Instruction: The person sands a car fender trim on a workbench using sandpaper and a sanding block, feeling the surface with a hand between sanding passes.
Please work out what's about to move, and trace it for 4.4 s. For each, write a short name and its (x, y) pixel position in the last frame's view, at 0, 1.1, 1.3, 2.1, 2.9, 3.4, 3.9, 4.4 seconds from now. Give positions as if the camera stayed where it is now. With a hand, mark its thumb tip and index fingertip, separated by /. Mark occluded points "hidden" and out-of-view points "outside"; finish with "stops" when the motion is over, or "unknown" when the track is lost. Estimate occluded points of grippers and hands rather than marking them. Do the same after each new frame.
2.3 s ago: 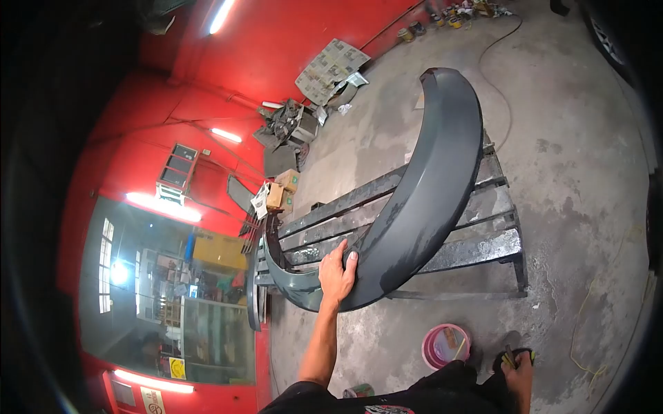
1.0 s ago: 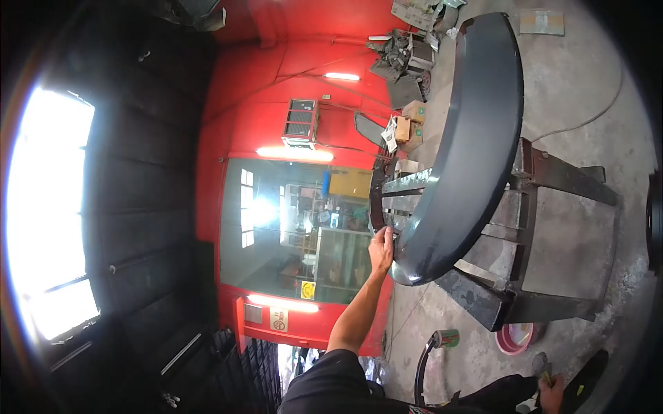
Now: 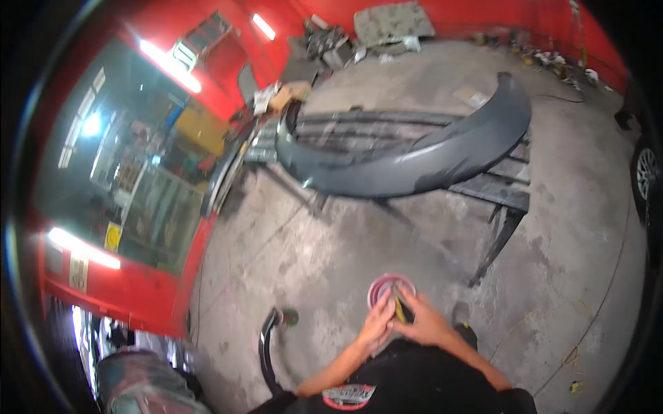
yellow sanding block wrapped in grey sandpaper: (400, 307) (352, 305) (357, 301) (394, 331) (404, 298) (548, 314) (598, 289) (574, 186)
left hand: (390, 300)/(391, 287) (316, 299)/(335, 283) (325, 300)/(345, 282) (398, 338)/(393, 337) (404, 372)/(391, 370) (376, 268)/(374, 265) (470, 211)/(465, 211) (557, 229)/(545, 232)
right hand: (395, 325)/(403, 286) (359, 319)/(352, 280) (371, 318)/(362, 280) (397, 333)/(399, 328) (403, 304)/(408, 304) (544, 310)/(550, 307) (597, 274)/(592, 292) (571, 185)/(572, 184)

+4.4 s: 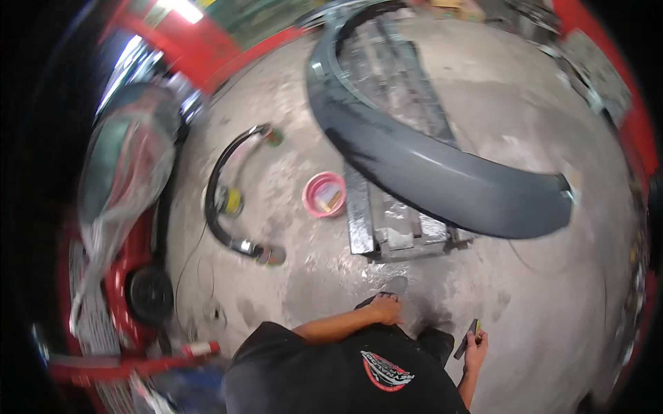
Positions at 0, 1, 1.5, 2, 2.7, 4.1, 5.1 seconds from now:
yellow sanding block wrapped in grey sandpaper: (469, 337) (512, 323) (519, 324) (520, 320) (502, 330) (449, 204) (449, 215)
left hand: (406, 320)/(404, 307) (442, 383)/(437, 375) (454, 379)/(443, 368) (450, 371)/(442, 362) (457, 368)/(438, 361) (395, 115)/(383, 96) (397, 113)/(383, 98)
right hand: (469, 332)/(473, 334) (512, 319)/(512, 317) (518, 321)/(520, 319) (520, 317)/(521, 312) (498, 332)/(501, 327) (463, 221)/(442, 200) (459, 227)/(439, 212)

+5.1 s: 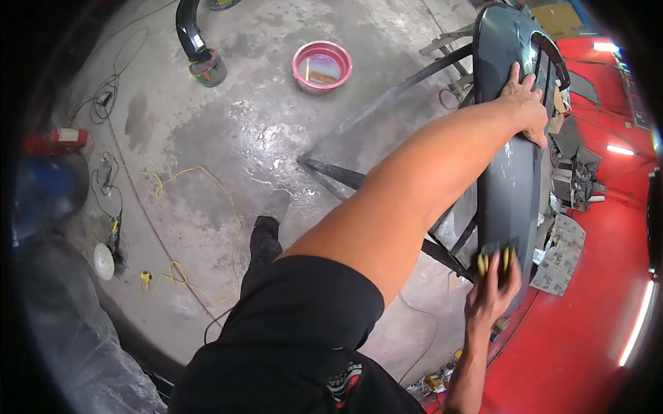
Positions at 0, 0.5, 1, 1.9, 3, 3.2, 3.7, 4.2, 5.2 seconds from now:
yellow sanding block wrapped in grey sandpaper: (496, 259) (502, 194) (497, 238) (497, 298) (505, 251) (502, 232) (504, 189) (513, 226) (495, 295)
right hand: (487, 272)/(497, 251) (497, 216)/(506, 187) (494, 254)/(500, 230) (486, 299)/(504, 286) (497, 263)/(507, 244) (497, 249)/(506, 225) (501, 211)/(509, 185) (508, 247)/(518, 227) (486, 294)/(499, 286)

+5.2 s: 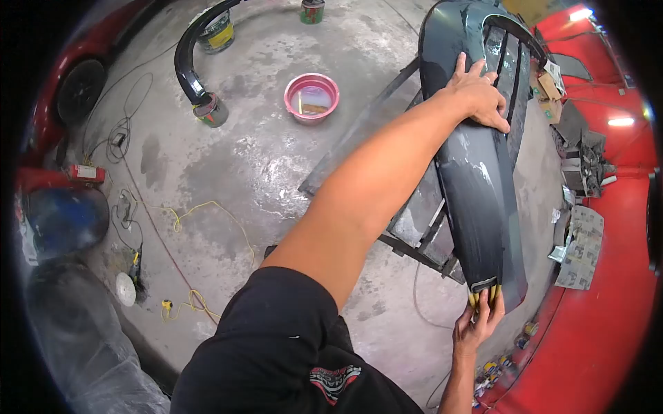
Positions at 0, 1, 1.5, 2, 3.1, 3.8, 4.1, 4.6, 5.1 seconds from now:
yellow sanding block wrapped in grey sandpaper: (484, 292) (472, 190) (468, 193) (492, 242) (472, 225) (485, 285) (465, 194) (481, 246) (489, 275)
right hand: (475, 292)/(485, 281) (479, 226)/(481, 200) (469, 216)/(472, 190) (487, 255)/(496, 235) (471, 242)/(474, 218) (475, 294)/(485, 280) (467, 219)/(471, 193) (479, 259)/(484, 241) (482, 283)/(490, 271)

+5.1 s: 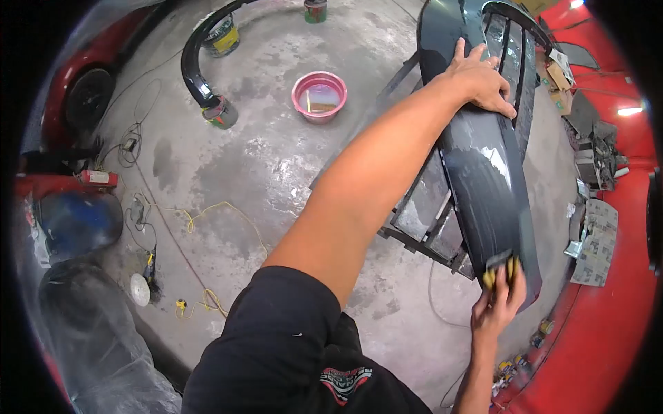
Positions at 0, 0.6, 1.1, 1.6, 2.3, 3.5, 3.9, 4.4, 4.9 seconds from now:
yellow sanding block wrapped in grey sandpaper: (500, 270) (482, 215) (471, 176) (487, 335) (516, 347) (526, 288) (528, 283) (522, 279) (530, 289)
left hand: (511, 120)/(504, 97) (509, 118)/(503, 92) (505, 114)/(498, 94) (495, 102)/(491, 89) (498, 54)/(490, 60) (592, 373)/(591, 375) (595, 381)/(596, 384) (583, 393)/(584, 390) (513, 322)/(525, 310)
right hand: (493, 279)/(501, 266) (481, 237)/(488, 212) (471, 197)/(477, 177) (473, 345)/(492, 336) (513, 346)/(518, 346) (526, 288)/(528, 280) (528, 284)/(530, 274) (520, 284)/(522, 272) (530, 297)/(531, 284)

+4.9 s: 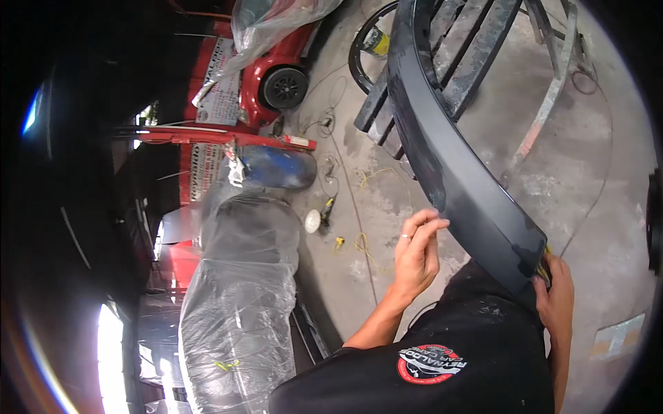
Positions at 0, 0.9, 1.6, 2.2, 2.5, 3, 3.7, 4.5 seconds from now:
yellow sanding block wrapped in grey sandpaper: (545, 263) (538, 278) (538, 283) (544, 286) (545, 282) (542, 280) (564, 226) (576, 215)
left hand: (432, 234)/(443, 221) (462, 249)/(501, 227) (435, 239)/(430, 251) (437, 234)/(440, 249) (437, 236)/(440, 248) (426, 230)/(426, 228) (437, 246)/(425, 245) (465, 235)/(457, 190)
right hand: (542, 277)/(548, 254) (534, 284)/(539, 258) (534, 289)/(541, 266) (540, 292)/(547, 269) (540, 288)/(547, 265) (536, 286)/(541, 266) (570, 240)/(562, 225) (586, 224)/(577, 207)

